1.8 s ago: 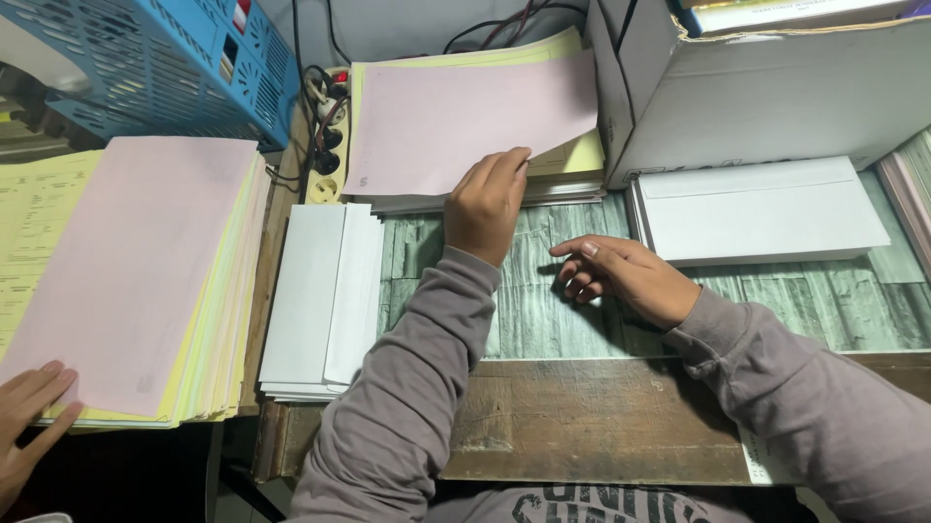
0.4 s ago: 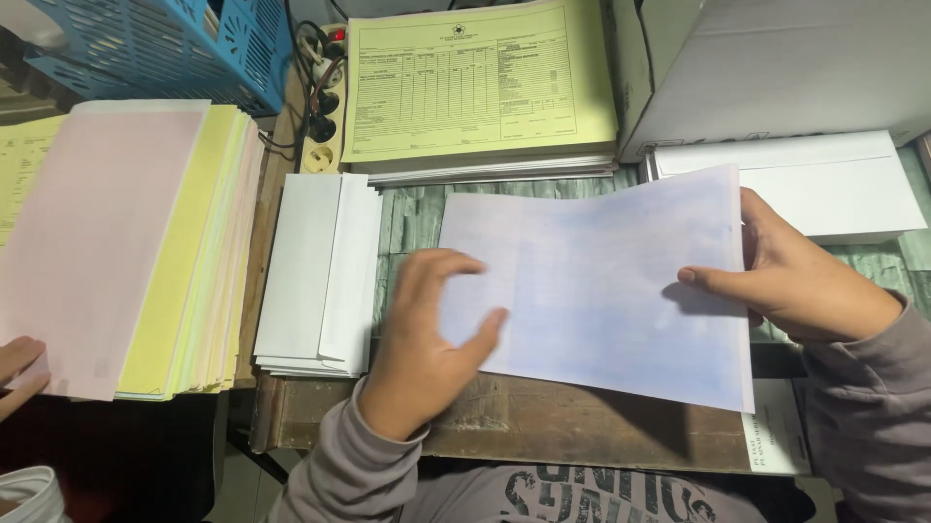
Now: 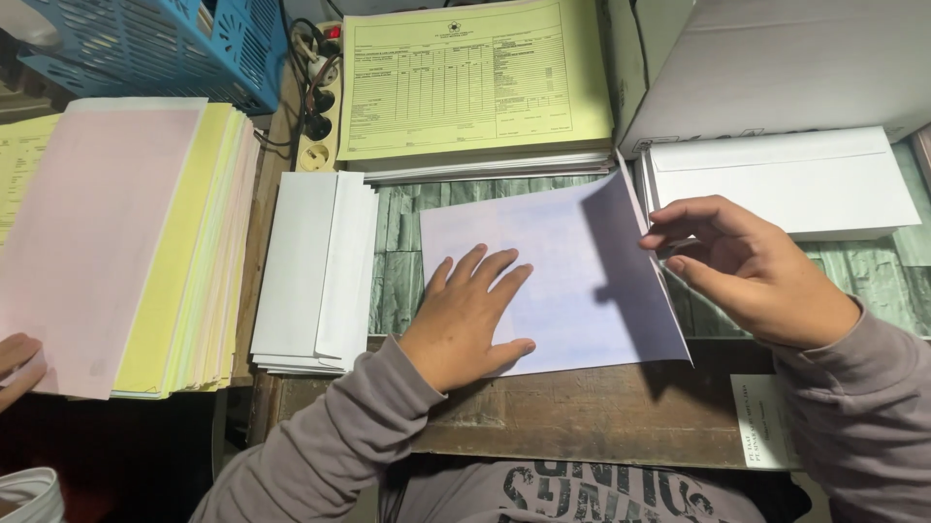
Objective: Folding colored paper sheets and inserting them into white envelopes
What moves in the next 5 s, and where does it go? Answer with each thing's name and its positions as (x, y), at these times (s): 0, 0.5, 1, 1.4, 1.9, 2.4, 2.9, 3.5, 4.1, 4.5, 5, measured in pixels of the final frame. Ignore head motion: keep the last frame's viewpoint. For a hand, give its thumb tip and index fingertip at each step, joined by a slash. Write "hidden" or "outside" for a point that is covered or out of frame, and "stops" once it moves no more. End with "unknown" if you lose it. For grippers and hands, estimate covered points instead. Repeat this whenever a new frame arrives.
pink paper sheet: (545, 279) (557, 288) (540, 287) (546, 286) (546, 282) (537, 285) stops
left hand: (532, 345)/(527, 270) (521, 337)/(525, 265) (522, 333)/(522, 255) (532, 310)/(521, 245) (536, 318)/(522, 238) (544, 325)/(532, 242) (548, 341)/(534, 244) (546, 342)/(532, 242) stops
right hand: (675, 266)/(653, 221) (643, 271)/(656, 211) (589, 315)/(565, 275) (588, 327)/(574, 300) (579, 325)/(567, 277) (571, 338)/(555, 279) (573, 341)/(559, 274) (580, 340)/(568, 269) (544, 266)/(578, 208) (593, 439)/(594, 352) (555, 265)/(580, 211)

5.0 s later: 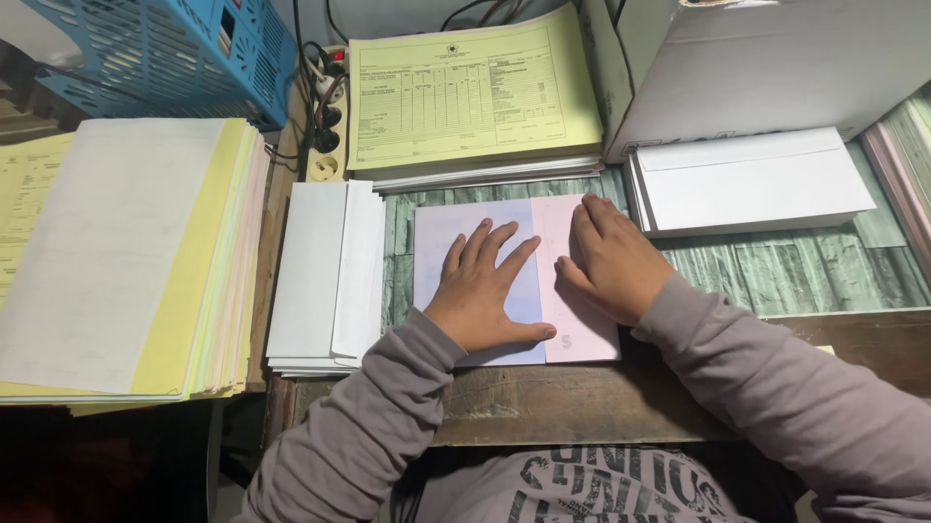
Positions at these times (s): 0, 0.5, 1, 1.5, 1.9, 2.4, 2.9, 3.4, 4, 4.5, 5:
pink paper sheet: (537, 280) (537, 279) (537, 279) (537, 278) (546, 265) (547, 241) (570, 263) (546, 261) (540, 273) (534, 274) (529, 275)
left hand: (555, 334)/(536, 241) (556, 333)/(536, 240) (554, 331)/(536, 238) (560, 330)/(525, 222) (561, 296)/(502, 182) (389, 239)/(405, 175) (518, 288)/(523, 219) (526, 323)/(536, 260) (532, 293)/(532, 231) (536, 317)/(527, 243) (529, 317)/(519, 242)
right hand: (557, 259)/(576, 210) (552, 274)/(581, 214) (647, 470)/(638, 434) (566, 262)/(575, 188) (598, 275)/(611, 193) (617, 265)/(622, 252) (642, 268)/(637, 264) (580, 287)/(579, 250) (563, 304)/(554, 274) (573, 298)/(559, 246) (569, 301)/(557, 245)

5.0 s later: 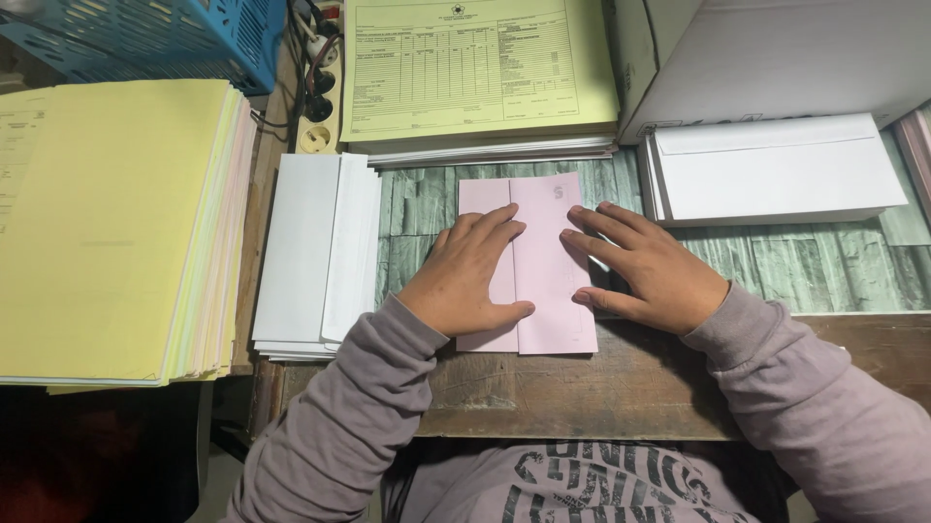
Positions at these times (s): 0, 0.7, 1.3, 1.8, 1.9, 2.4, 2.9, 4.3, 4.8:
pink paper sheet: (531, 264) (531, 264) (530, 265) (531, 265) (531, 265) (536, 260) (548, 236) (547, 266) (546, 260)
left hand: (529, 309)/(521, 228) (532, 312)/(523, 232) (532, 313)/(524, 233) (534, 333)/(526, 226) (539, 349)/(525, 228) (540, 360)/(528, 217) (441, 180)/(497, 207) (546, 306)/(543, 248) (563, 318)/(562, 244)
right hand: (572, 293)/(561, 233) (577, 299)/(570, 235) (586, 320)/(575, 264) (595, 308)/(583, 270) (580, 273)/(567, 215) (572, 261)/(604, 180) (592, 253)/(594, 248) (587, 281)/(568, 230) (585, 280)/(568, 234)

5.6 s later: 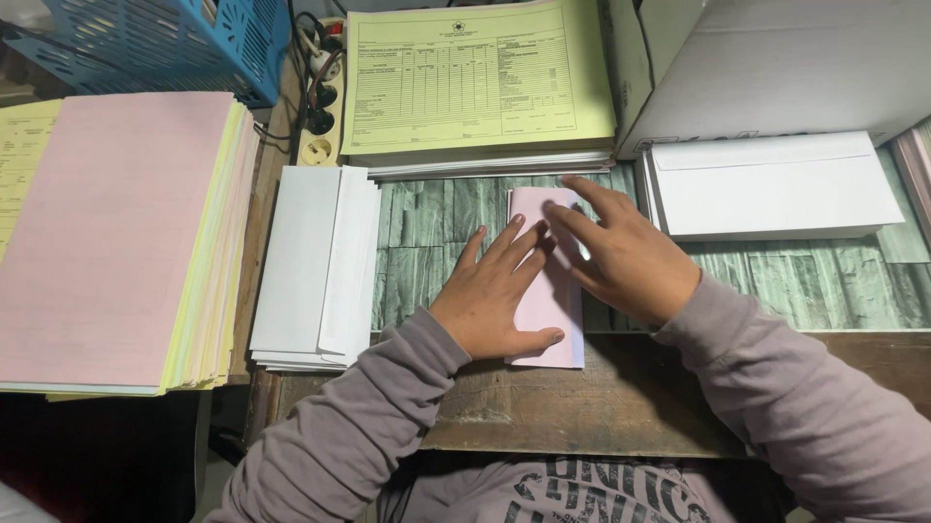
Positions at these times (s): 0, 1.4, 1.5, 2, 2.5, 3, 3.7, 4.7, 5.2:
pink paper sheet: (547, 278) (543, 273) (544, 274) (547, 272) (538, 314) stops
white envelope: (774, 183) (774, 183) (774, 183) (769, 183) (573, 240) (525, 230) (566, 267) (534, 247) (539, 247)
left hand: (561, 336)/(550, 249) (562, 282)/(556, 264) (571, 289)/(553, 268) (577, 298)/(568, 264) (587, 312)/(588, 292) (533, 265)/(528, 253) (504, 211)/(537, 205) (507, 241)/(495, 194) (554, 280)/(477, 153)
right hand: (568, 260)/(546, 209) (574, 252)/(583, 234) (642, 251)/(650, 222) (769, 246)/(755, 220) (581, 308)/(581, 283) (574, 244)/(578, 188) (579, 268)/(570, 233) (566, 253)/(552, 239) (555, 265)/(547, 257)

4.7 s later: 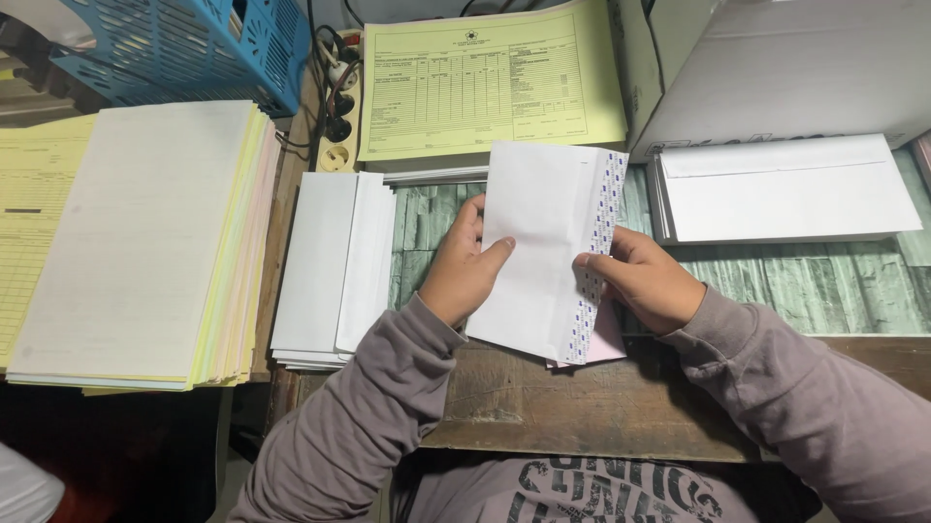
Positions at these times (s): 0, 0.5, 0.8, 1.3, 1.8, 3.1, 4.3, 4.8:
pink paper sheet: (604, 341) (604, 341) (604, 341) (598, 284) (613, 282) (607, 241) (613, 218) (599, 230)
white envelope: (544, 250) (548, 250) (551, 244) (499, 219) (495, 215) (497, 222) (501, 219) (508, 223)
left hand: (517, 244)/(506, 198) (564, 282)/(488, 159) (557, 275)/(491, 160) (507, 228)/(424, 151) (505, 223)/(418, 148) (513, 220)/(431, 162) (532, 238)/(440, 162) (544, 248)/(444, 164)
right hand: (576, 255)/(562, 241) (565, 268)/(557, 260) (577, 262)/(575, 264) (565, 303)/(584, 215) (589, 317)/(606, 192) (622, 221)/(608, 160) (586, 245)/(703, 145) (574, 279)/(622, 176)

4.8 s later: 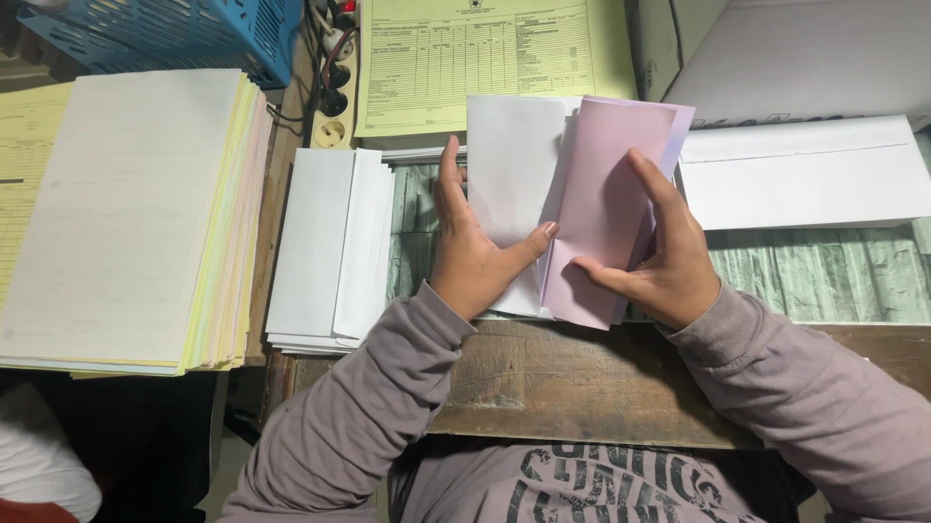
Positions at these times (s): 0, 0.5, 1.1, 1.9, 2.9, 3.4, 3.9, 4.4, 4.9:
pink paper sheet: (612, 212) (613, 221) (620, 225) (608, 207) (604, 171) hidden hidden hidden hidden
white envelope: (518, 203) (520, 204) (529, 203) (536, 211) (553, 233) (557, 243) (533, 220) (537, 226) (566, 258)
left hand: (553, 230)/(449, 140) (554, 229)/(449, 144) (563, 242)/(456, 144) (504, 202)/(492, 158) (541, 226)/(521, 177) (578, 240)/(526, 180) (534, 212)/(487, 158) (570, 262)/(484, 143) (604, 320)/(586, 196)
right hand: (582, 264)/(638, 155) (604, 234)/(621, 189) (602, 244)/(598, 181) (613, 218)/(682, 119) (596, 239)/(598, 203) (583, 246)/(581, 215) (626, 200)/(612, 201) (595, 244)/(543, 232) (634, 200)/(605, 205)

